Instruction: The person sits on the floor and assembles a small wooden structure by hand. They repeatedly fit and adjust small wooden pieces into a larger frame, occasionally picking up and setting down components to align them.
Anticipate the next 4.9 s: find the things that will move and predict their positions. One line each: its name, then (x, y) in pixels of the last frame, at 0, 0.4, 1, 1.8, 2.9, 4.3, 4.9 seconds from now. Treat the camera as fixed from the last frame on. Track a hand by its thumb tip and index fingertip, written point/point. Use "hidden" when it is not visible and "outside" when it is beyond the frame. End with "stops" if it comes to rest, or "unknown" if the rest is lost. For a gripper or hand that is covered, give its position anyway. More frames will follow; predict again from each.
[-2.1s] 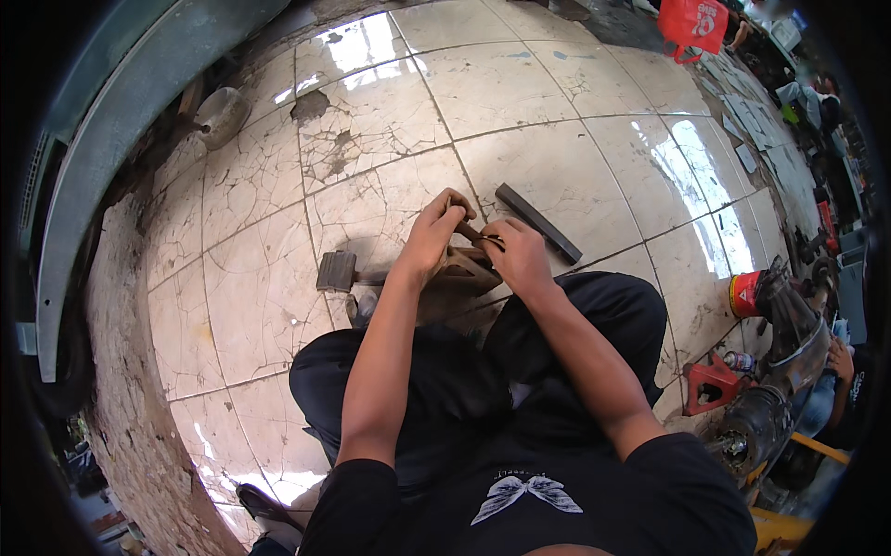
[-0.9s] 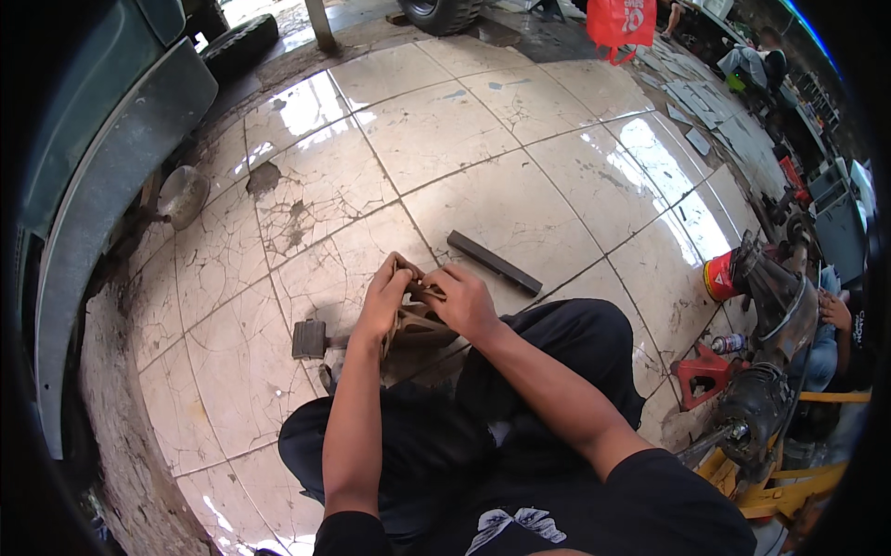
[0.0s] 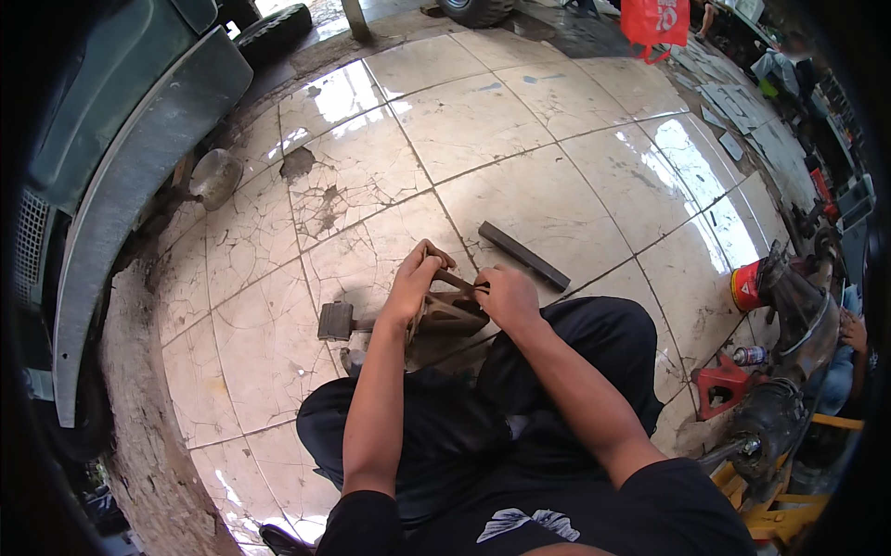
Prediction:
small folded brown sandpaper piece: (480, 288) (456, 279) (454, 276) (477, 278) (480, 277) (481, 273) (447, 266)
left hand: (437, 259)/(445, 262) (436, 260)/(444, 263) (436, 261)/(449, 253) (438, 253)/(447, 256) (438, 254)/(449, 254) (428, 251)/(425, 242) (435, 271)/(430, 267)
right hand: (477, 294)/(481, 285) (454, 287)/(458, 276) (452, 284)/(452, 271) (469, 280)/(471, 268) (467, 279)/(472, 269) (472, 278)/(468, 274) (443, 272)/(441, 263)

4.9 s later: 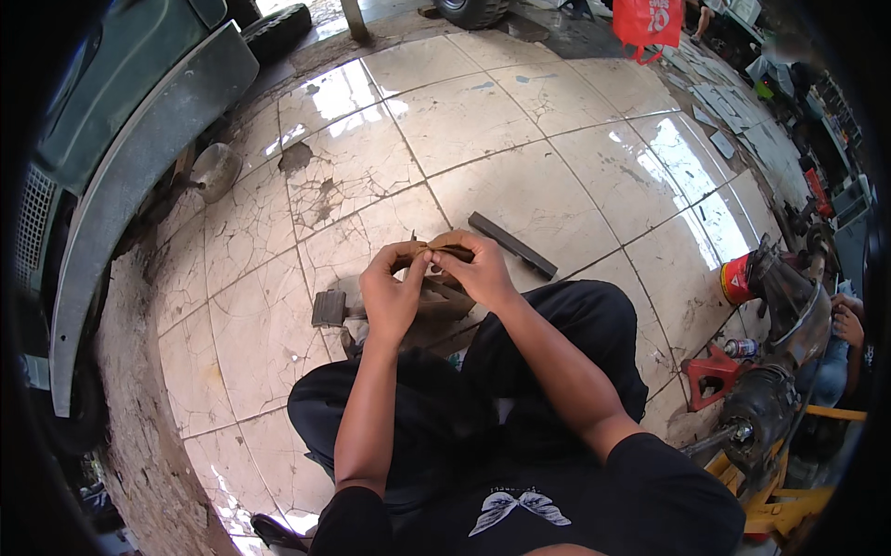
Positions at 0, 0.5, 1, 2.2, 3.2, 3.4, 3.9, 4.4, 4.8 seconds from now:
small folded brown sandpaper piece: (437, 249) (438, 243) (432, 248) (441, 248) (449, 246) (462, 233) (450, 263) (459, 272) (452, 265)
left hand: (426, 253)/(421, 249) (423, 252)/(423, 248) (428, 258)/(423, 251) (432, 257)/(426, 254) (442, 268)/(441, 246) (440, 252)/(429, 226) (437, 274)/(420, 230) (429, 261)/(413, 231) (422, 259)/(408, 228)
right hand: (434, 254)/(431, 247) (443, 245)/(441, 238) (436, 258)/(430, 237) (447, 248)/(444, 240) (453, 251)/(452, 239) (458, 241)/(459, 230) (450, 262)/(446, 255) (463, 273)/(461, 268) (456, 268)/(456, 264)

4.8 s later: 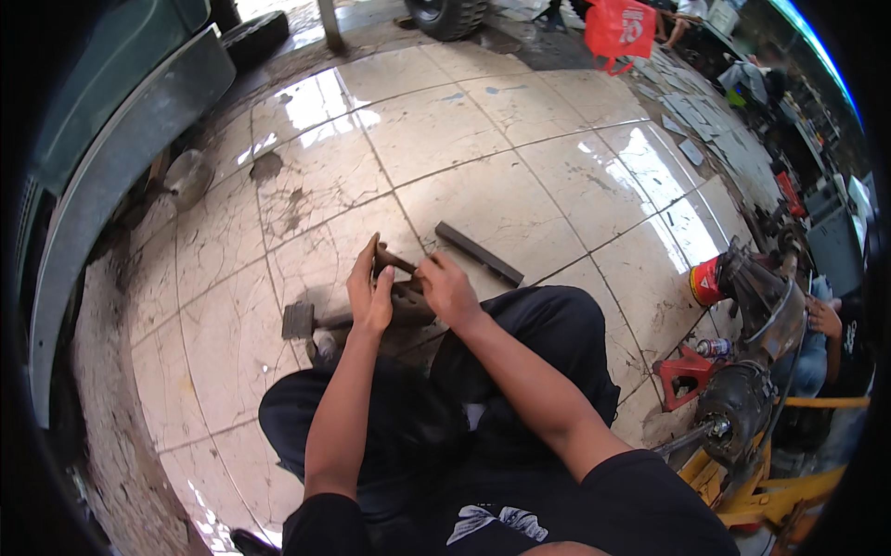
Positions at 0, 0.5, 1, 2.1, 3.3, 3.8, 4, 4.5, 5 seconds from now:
rusty brown bracket frame with pedal arm: (405, 300) (410, 301) (413, 295) (415, 295) (407, 298) (402, 318) (403, 320) (411, 324) (413, 316)
small folded brown sandpaper piece: (418, 274) (423, 273) (427, 268) (399, 251) (430, 265) (441, 291) (457, 290) (439, 320) (430, 336)
left hand: (388, 269)/(375, 237) (396, 269)/(380, 236) (400, 265)/(381, 231) (400, 265)/(384, 232) (391, 318)/(380, 306) (400, 338)/(385, 329) (383, 319)/(373, 313) (397, 303)/(393, 295) (399, 296)/(397, 289)
right hand: (422, 277)/(421, 273) (425, 272)/(428, 270) (428, 267)/(429, 265) (414, 257)/(416, 255) (418, 272)/(420, 260) (438, 297)/(435, 284) (451, 287)/(449, 278) (442, 325)/(436, 314) (432, 338)/(431, 329)

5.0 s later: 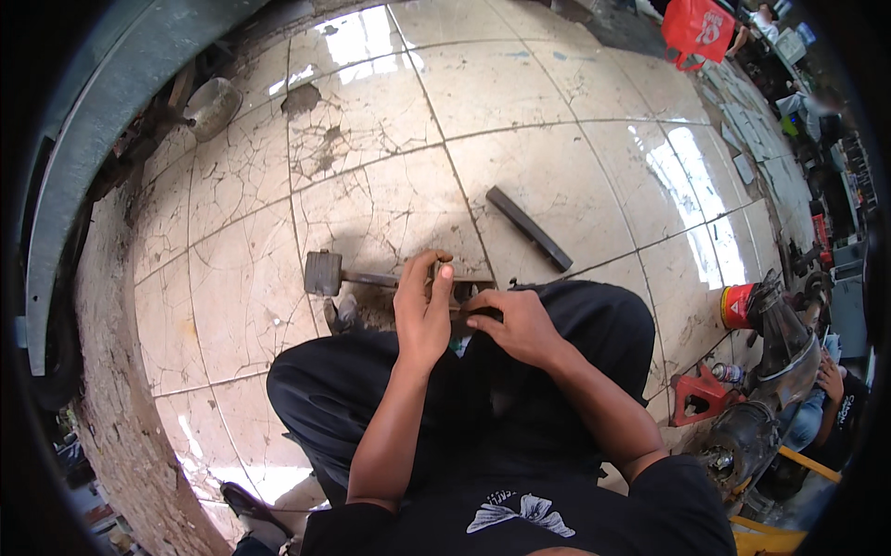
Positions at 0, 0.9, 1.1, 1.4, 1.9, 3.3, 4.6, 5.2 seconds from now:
rusty brown bracket frame with pedal arm: (458, 292) (451, 293) (445, 289) (443, 289) (439, 280) (438, 273) (438, 273) (469, 303)
small folded brown sandpaper piece: (471, 314) (466, 306) (462, 301) (462, 300) (463, 294) (459, 305) (511, 296) (499, 299)
left hand: (447, 268)/(444, 258) (446, 262)/(442, 253) (440, 259)/(438, 252) (441, 259)/(440, 250) (437, 251)/(441, 245) (429, 306)/(427, 292) (484, 313)/(492, 296) (457, 275)/(450, 271)
right hand: (473, 318)/(472, 307) (480, 311)/(467, 308) (473, 305)/(460, 298) (475, 309)/(464, 303) (460, 298)/(471, 294) (477, 298)/(463, 280) (506, 307)/(507, 289) (495, 303)/(501, 297)

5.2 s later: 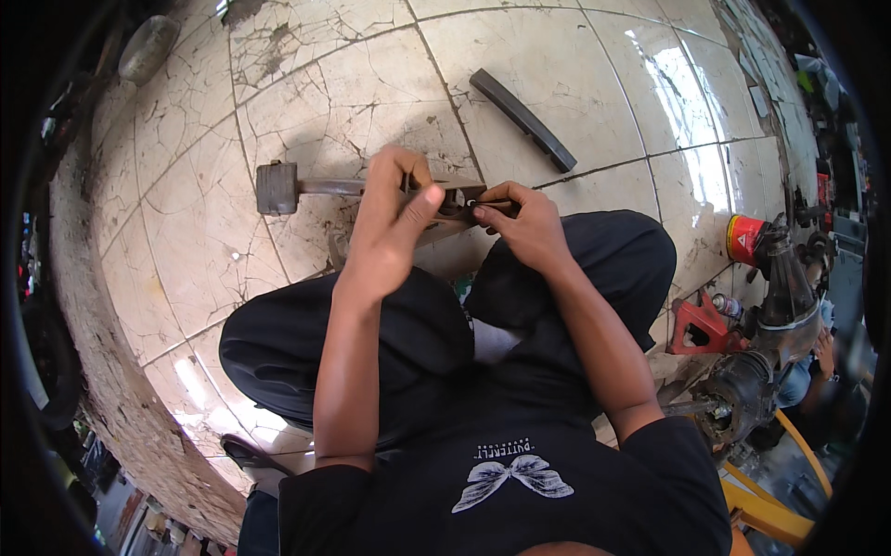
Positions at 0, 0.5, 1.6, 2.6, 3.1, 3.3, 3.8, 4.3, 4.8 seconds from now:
rusty brown bracket frame with pedal arm: (451, 206) (448, 199) (432, 190) (416, 189) (399, 177) (407, 177) (415, 182) (441, 214) (441, 214)
small folded brown sandpaper piece: (487, 204) (490, 203) (467, 189) (442, 188) (437, 178) (419, 182) (403, 183) (446, 196) (468, 197)
left hand: (432, 181)/(424, 176) (424, 153)/(414, 170) (420, 150)/(413, 168) (407, 146)/(399, 166) (357, 168)/(360, 168) (410, 190)/(399, 177) (373, 193)/(372, 186) (418, 194)/(413, 180) (442, 203)/(447, 187)
right hand: (483, 209)/(490, 201) (474, 211)/(492, 206) (448, 208)/(466, 178) (421, 202)/(463, 155) (429, 188)/(445, 160) (427, 189)/(449, 160) (441, 185)/(473, 153) (468, 198)/(451, 174) (464, 199)/(453, 176)

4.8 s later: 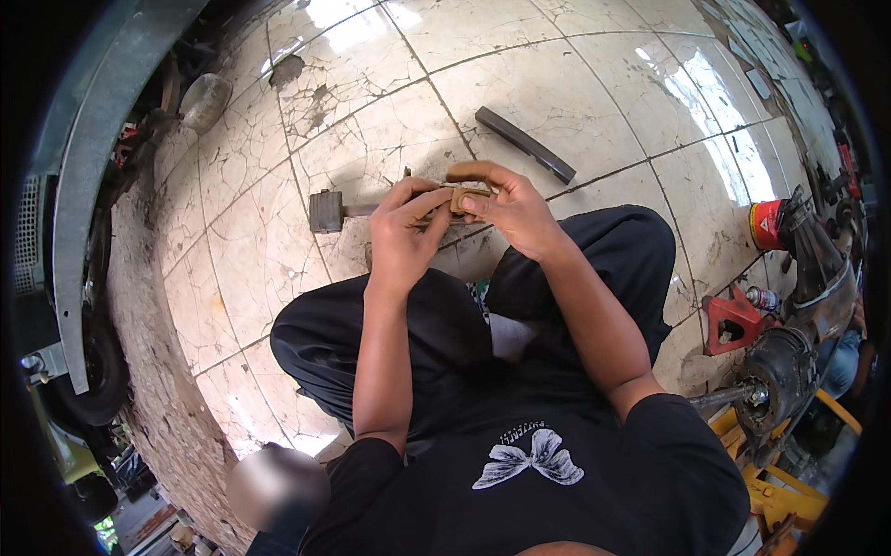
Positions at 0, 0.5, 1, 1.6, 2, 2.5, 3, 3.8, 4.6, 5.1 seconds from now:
small folded brown sandpaper piece: (466, 199) (503, 199) (486, 194) (484, 199) (484, 199) (483, 200) (481, 201) (460, 195) (460, 190) (450, 186)
left hand: (448, 205)/(448, 192) (430, 167)/(431, 168) (428, 161)/(426, 185) (425, 158)/(424, 182) stops
right hand: (463, 200)/(455, 185) (486, 205)/(496, 198) (477, 195)/(483, 186) (473, 191)/(472, 190) (474, 194)/(474, 186) (475, 191)/(472, 187) (474, 186)/(470, 187) (471, 190)/(475, 187) (447, 202)/(468, 194) (434, 198)/(451, 191)

